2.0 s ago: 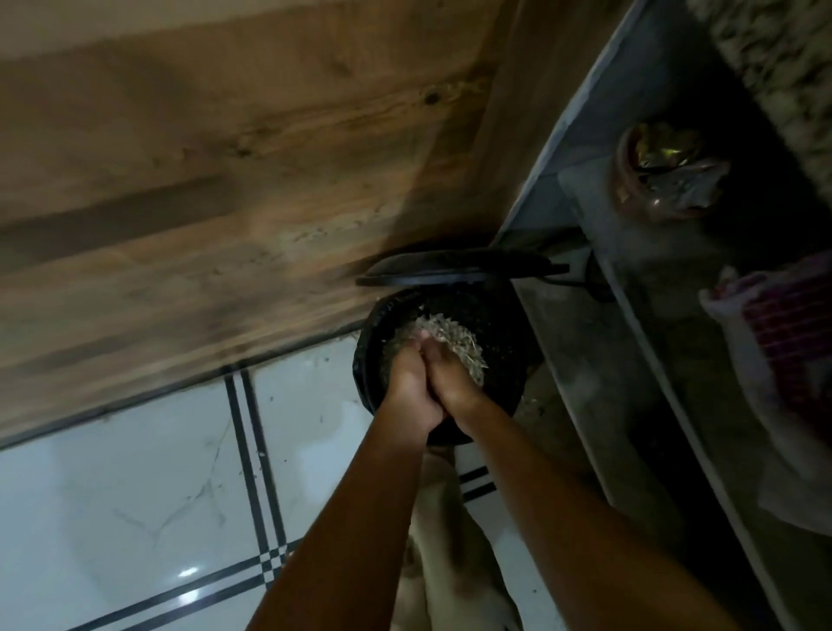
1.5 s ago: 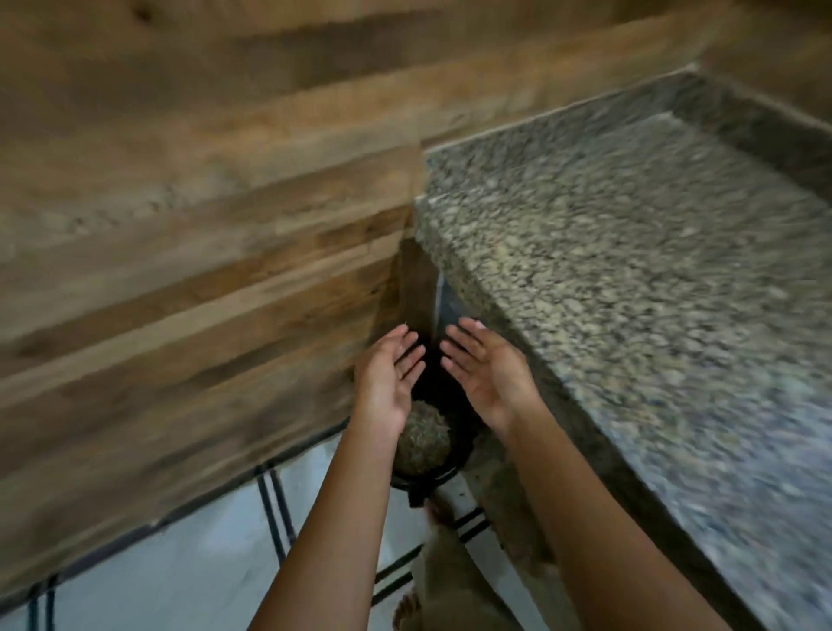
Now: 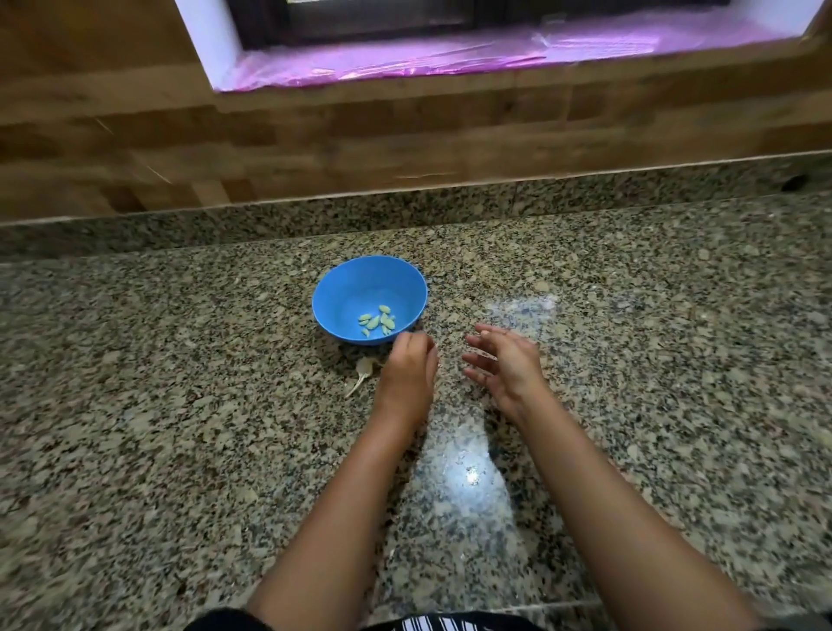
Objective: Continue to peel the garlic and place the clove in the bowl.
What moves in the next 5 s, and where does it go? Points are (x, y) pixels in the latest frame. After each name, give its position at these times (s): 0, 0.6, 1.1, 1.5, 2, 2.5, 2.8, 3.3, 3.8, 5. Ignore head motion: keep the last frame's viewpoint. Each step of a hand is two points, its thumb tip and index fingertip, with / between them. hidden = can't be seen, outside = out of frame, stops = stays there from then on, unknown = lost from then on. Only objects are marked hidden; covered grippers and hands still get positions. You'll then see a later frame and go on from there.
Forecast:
garlic clove: hidden (392, 372) (404, 380) (411, 376) (395, 382) (400, 388) (396, 382) (401, 380) (396, 377) hidden
left hand: (433, 345)/(429, 347) (392, 374)/(386, 365) (406, 376)/(405, 371) (408, 367)/(410, 364) (401, 382)/(397, 373) (398, 388)/(400, 379) (395, 383)/(399, 374) (375, 370)/(378, 367) (362, 375)/(366, 369) (397, 440)/(389, 399)
right hand: (484, 334)/(472, 329) (450, 344)/(439, 338) (435, 377)/(433, 363) (411, 377)/(404, 377) (392, 380)/(387, 383) (400, 388)/(392, 393) (391, 383)/(392, 385) (401, 387)/(404, 379) (409, 380)/(395, 370) (417, 430)/(417, 430)

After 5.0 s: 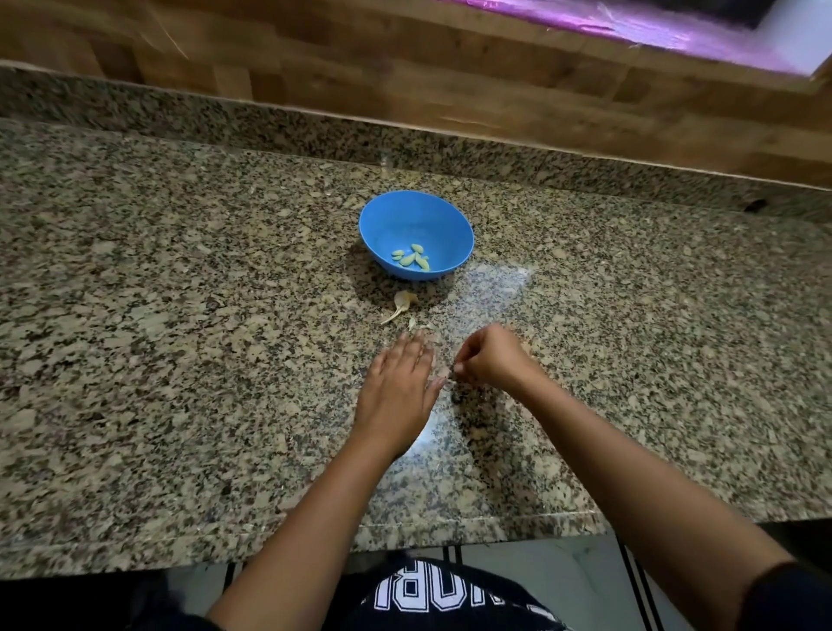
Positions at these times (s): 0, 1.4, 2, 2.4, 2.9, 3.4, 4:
garlic clove: hidden (453, 355) (468, 342) (453, 353) (447, 353) (451, 350) (460, 348)
left hand: (440, 372)/(430, 334) (452, 355)/(443, 346) (441, 362)/(449, 358) (449, 349)/(449, 348) (444, 348)/(444, 346) (447, 347)/(443, 348) (421, 352)/(436, 347)
right hand: (456, 365)/(456, 365) (459, 360)/(450, 357) (475, 342)/(464, 339) (456, 348)/(448, 348) (447, 355)/(444, 351) (453, 355)/(449, 347) (461, 356)/(458, 350)

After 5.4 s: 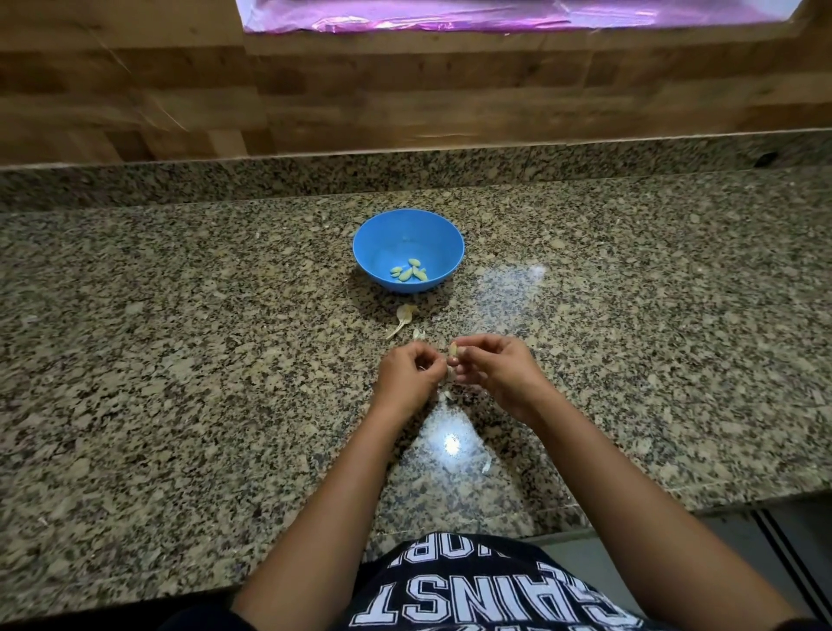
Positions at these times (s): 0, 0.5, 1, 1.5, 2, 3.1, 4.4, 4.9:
garlic clove: (454, 351) (464, 355) (456, 359) (456, 358) (457, 355) (451, 344) (479, 312) (475, 311)
left hand: (446, 358)/(444, 360) (432, 361)/(436, 361) (456, 358)/(454, 357) (453, 353)/(448, 358) (452, 354)/(450, 352) (444, 338)/(450, 340) (432, 343)/(451, 328) (402, 361)/(405, 332)
right hand: (461, 353)/(451, 348) (467, 358)/(458, 351) (458, 363)/(447, 354) (457, 362)/(446, 354) (459, 358)/(457, 358) (450, 347)/(444, 338) (477, 310)/(483, 307) (419, 379)/(448, 320)

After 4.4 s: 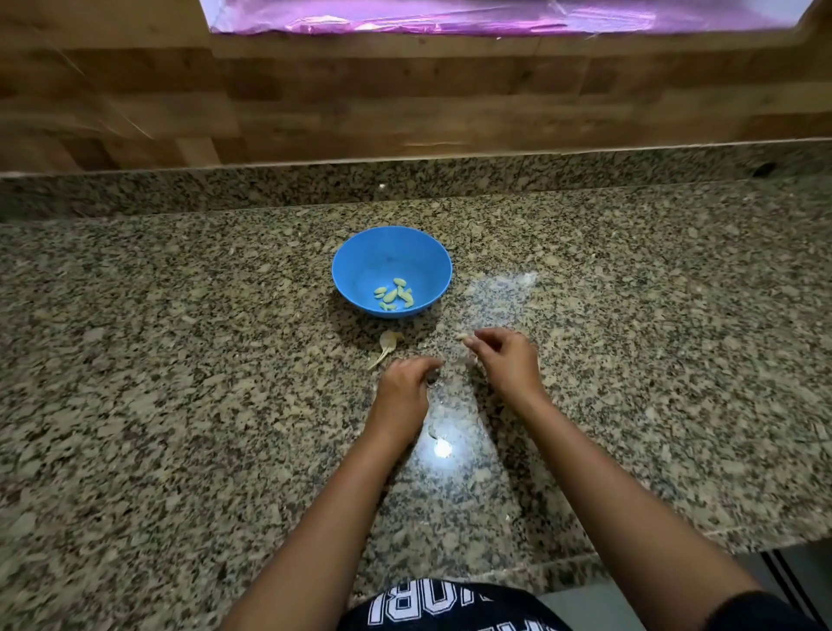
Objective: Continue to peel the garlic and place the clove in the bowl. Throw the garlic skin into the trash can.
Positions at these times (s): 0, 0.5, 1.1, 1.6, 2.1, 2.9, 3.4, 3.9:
bits of papery garlic skin: (402, 366) (402, 366) (402, 366) (402, 366) (390, 415) outside outside outside
left hand: (418, 374)/(438, 357) (384, 398)/(388, 364) (435, 411)/(395, 364) (403, 430)/(414, 400) (374, 421)/(380, 411) outside unknown
right hand: (465, 338)/(473, 332) (402, 417)/(434, 349) (448, 402)/(438, 392) (472, 397)/(462, 392) (406, 404)/(400, 400) outside outside outside

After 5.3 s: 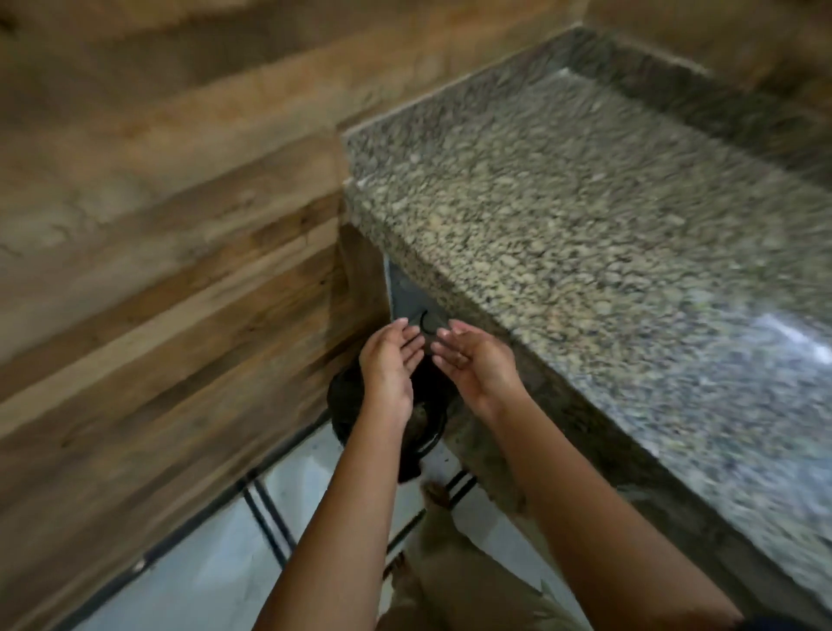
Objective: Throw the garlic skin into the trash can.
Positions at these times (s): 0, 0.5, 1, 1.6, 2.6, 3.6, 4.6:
right hand: (451, 336)/(445, 325) outside outside outside outside outside outside

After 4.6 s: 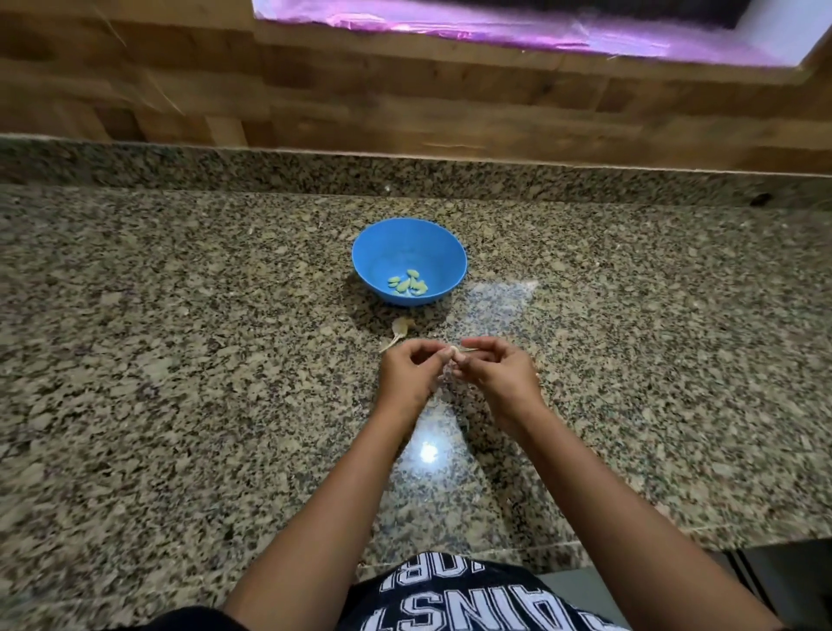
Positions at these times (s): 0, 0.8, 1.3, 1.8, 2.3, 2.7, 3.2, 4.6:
garlic clove: (456, 351) (464, 347) (453, 351) (456, 353) (449, 352) (417, 354) (431, 358) (448, 353)
left hand: (449, 350)/(449, 350) (447, 347)/(451, 341) (448, 345)/(453, 351) (445, 350)/(446, 348) (444, 355)/(453, 358) (413, 347)/(418, 349) (429, 364)/(424, 361) (437, 356)/(433, 348)
right hand: (456, 360)/(460, 347) (467, 355)/(457, 344) (454, 351)/(453, 349) (459, 355)/(448, 351) (460, 355)/(451, 353) (442, 349)/(439, 348) (438, 354)/(438, 355) (458, 359)/(453, 351)

